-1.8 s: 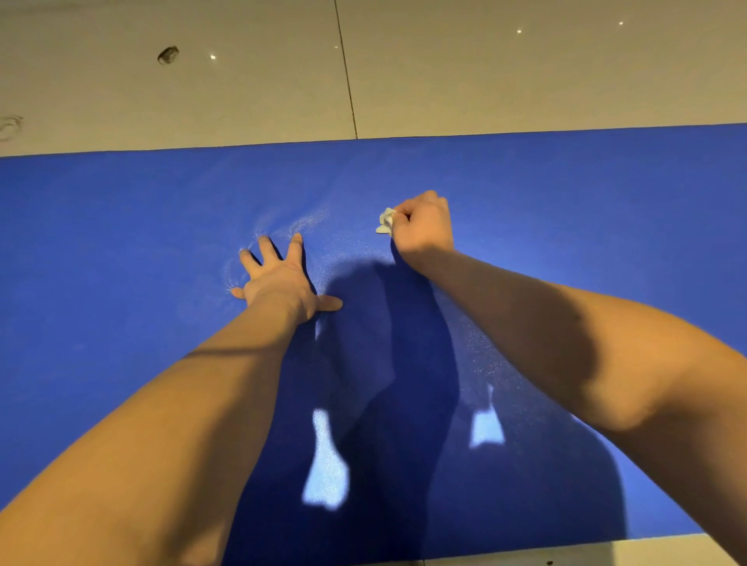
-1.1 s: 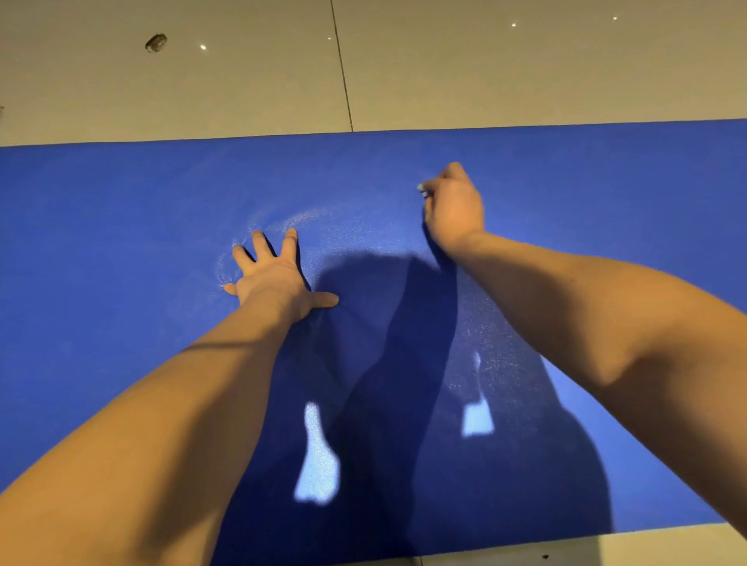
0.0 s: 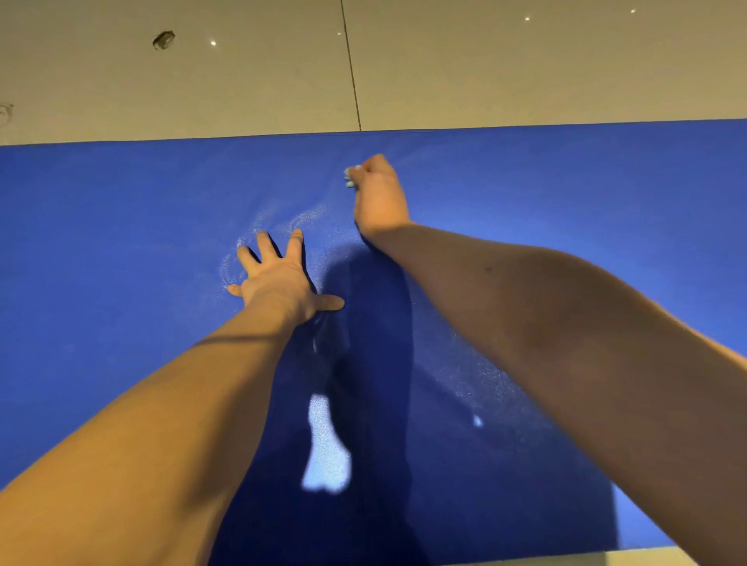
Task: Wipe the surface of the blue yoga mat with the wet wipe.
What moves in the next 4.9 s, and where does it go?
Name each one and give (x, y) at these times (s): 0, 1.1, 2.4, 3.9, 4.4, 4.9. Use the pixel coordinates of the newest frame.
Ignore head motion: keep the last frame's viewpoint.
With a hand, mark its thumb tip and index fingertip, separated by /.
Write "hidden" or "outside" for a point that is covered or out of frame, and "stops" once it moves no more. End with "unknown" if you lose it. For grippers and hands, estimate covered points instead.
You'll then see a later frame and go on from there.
white wet wipe: (350, 177) (379, 139) (354, 143) (268, 158) (309, 153) (343, 148)
left hand: (344, 308)/(299, 233) (345, 306)/(298, 234) (345, 308)/(298, 233) (266, 314)/(233, 242) stops
right hand: (367, 190)/(354, 187) (401, 144)/(404, 144) (365, 149)/(360, 139) (281, 161)/(272, 160) (324, 152)/(319, 149) (358, 159)/(353, 153)

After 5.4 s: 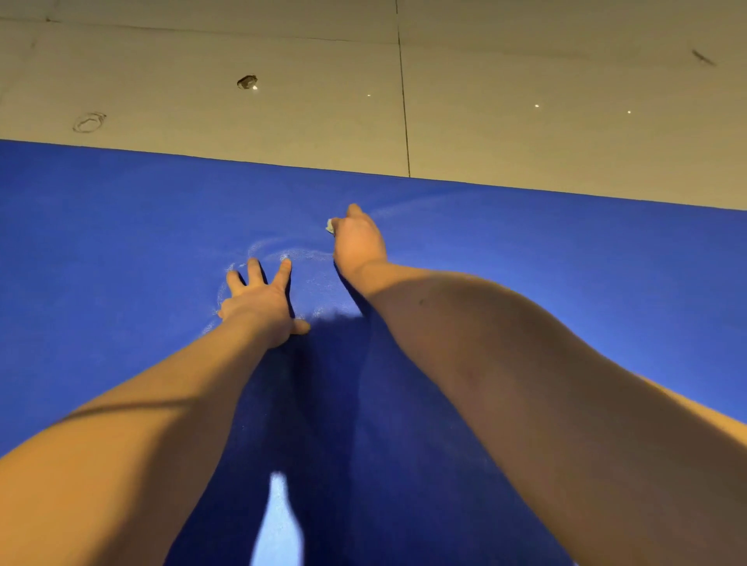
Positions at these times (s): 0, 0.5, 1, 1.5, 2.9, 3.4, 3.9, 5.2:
white wet wipe: (331, 225) (358, 233) (387, 241) (368, 272) (327, 334) (284, 369) (381, 377) (377, 408)
left hand: (310, 324)/(285, 256) (292, 340)/(264, 289) (280, 367)/(253, 315) (282, 385)/(254, 331) (264, 463)/(237, 399) (254, 484)/(225, 416) (248, 501)/(220, 433) (242, 512)/(216, 450)
right hand: (347, 234)/(342, 234) (322, 266)/(314, 266) (400, 261)/(392, 258) (390, 292)/(382, 278) (348, 366)/(337, 359) (299, 398)/(290, 395) (389, 393)/(379, 397) (394, 431)/(387, 429)

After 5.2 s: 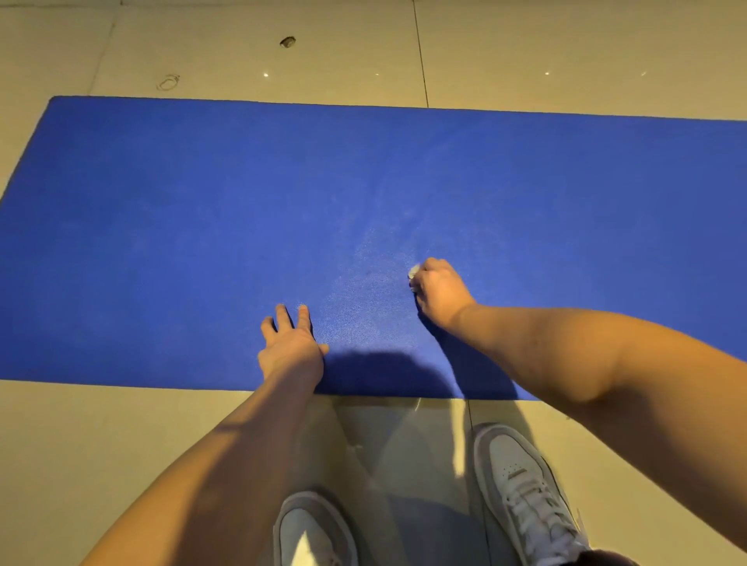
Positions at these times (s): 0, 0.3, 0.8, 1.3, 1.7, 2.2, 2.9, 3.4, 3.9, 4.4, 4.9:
white wet wipe: (413, 274) (383, 279) (413, 304) (316, 334) (422, 328) (339, 373) (316, 382) (348, 337) (365, 347) (309, 266) (261, 312)
left hand: (320, 341)/(298, 302) (317, 346)/(297, 307) (308, 363)/(286, 322) (304, 368)/(286, 328) (305, 369)/(286, 335) (303, 375)/(284, 341) (298, 388)/(291, 373) (333, 350)/(336, 344) (353, 352)/(328, 333) (283, 311)/(266, 275) (235, 324)/(235, 306)
right hand: (427, 289)/(421, 290) (385, 300)/(377, 304) (429, 316)/(423, 323) (341, 349)/(335, 356) (432, 336)/(427, 340) (364, 384)/(351, 390) (336, 381)/(327, 391) (369, 336)/(356, 324) (397, 362)/(377, 361) (339, 271)/(320, 270) (289, 312)/(278, 304)

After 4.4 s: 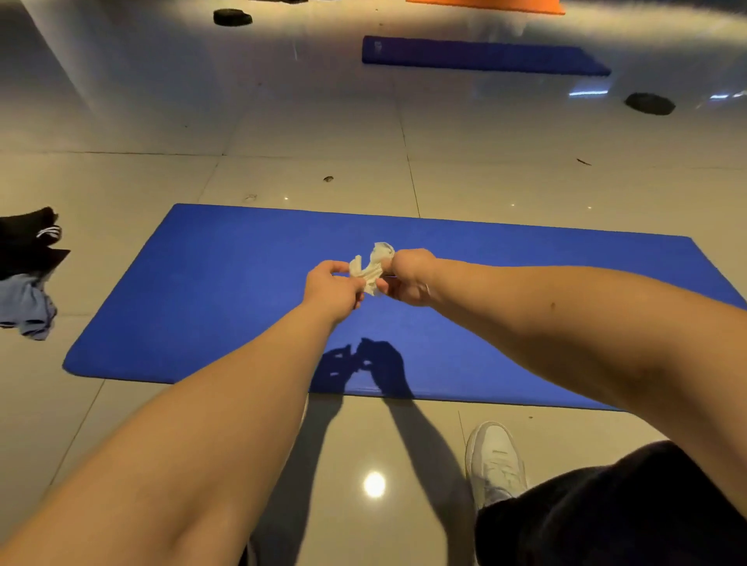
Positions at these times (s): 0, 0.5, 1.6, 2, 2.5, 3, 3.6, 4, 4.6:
white wet wipe: (372, 268) (343, 296) (372, 357) (370, 366) (329, 368) (359, 371) (357, 365) (336, 370) (373, 353)
left hand: (359, 288)/(349, 275) (331, 299)/(329, 294) (325, 372)/(309, 344) (319, 379)/(311, 339) stops
right hand: (386, 272)/(378, 269) (358, 296)/(351, 294) (382, 362)/(379, 358) (380, 372)/(378, 378) (336, 377)/(334, 378) (369, 377)/(368, 380) (364, 376)/(367, 376) (343, 375)/(347, 377) (383, 359)/(377, 357)

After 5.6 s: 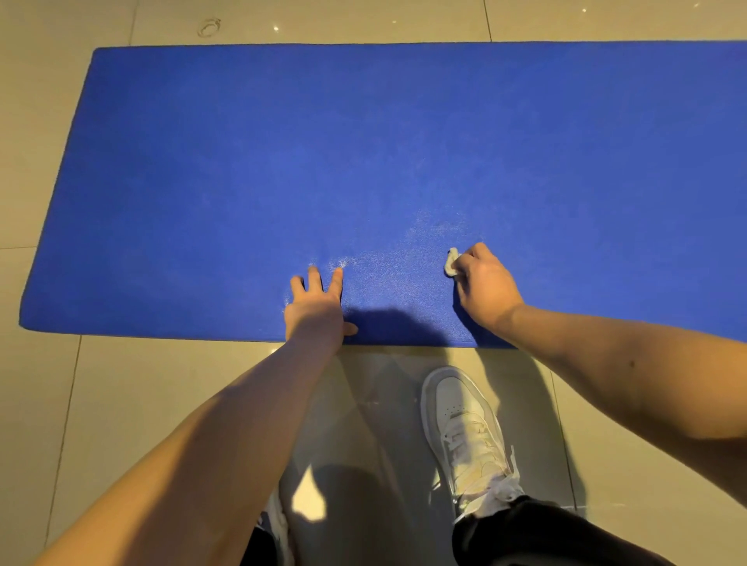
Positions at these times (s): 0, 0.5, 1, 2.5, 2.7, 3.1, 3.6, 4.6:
white wet wipe: (452, 263) (373, 303) (417, 271) (391, 280) (407, 268) (440, 246) (390, 286) (422, 229)
right hand: (462, 273)/(459, 277) (387, 316)/(382, 319) (435, 284)/(428, 282) (410, 292)/(394, 278) (421, 283)/(415, 276) (456, 273)/(448, 269) (398, 289)/(393, 291) (398, 274)/(415, 235)

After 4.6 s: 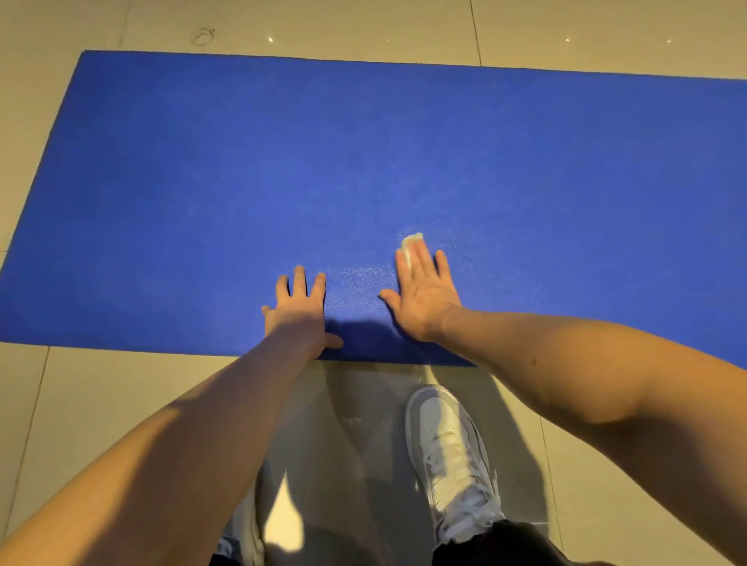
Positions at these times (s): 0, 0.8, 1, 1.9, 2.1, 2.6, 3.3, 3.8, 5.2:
white wet wipe: (411, 245) (373, 250) (352, 260) (396, 281) (399, 274) (380, 279) (350, 266) (427, 212) (398, 177)
left hand: (340, 341)/(319, 272) (337, 306)/(311, 276) (328, 299)/(304, 255) (326, 301)/(305, 256) (328, 301)/(306, 255) (324, 301)/(306, 256) (324, 303)/(307, 256) (326, 284)/(297, 228) (332, 227)/(298, 199)
right hand: (385, 290)/(404, 251) (369, 291)/(374, 249) (364, 303)/(354, 266) (413, 276)/(406, 272) (394, 302)/(394, 291) (375, 324)/(361, 294) (348, 305)/(348, 286) (398, 238)/(413, 208) (378, 208)/(380, 180)

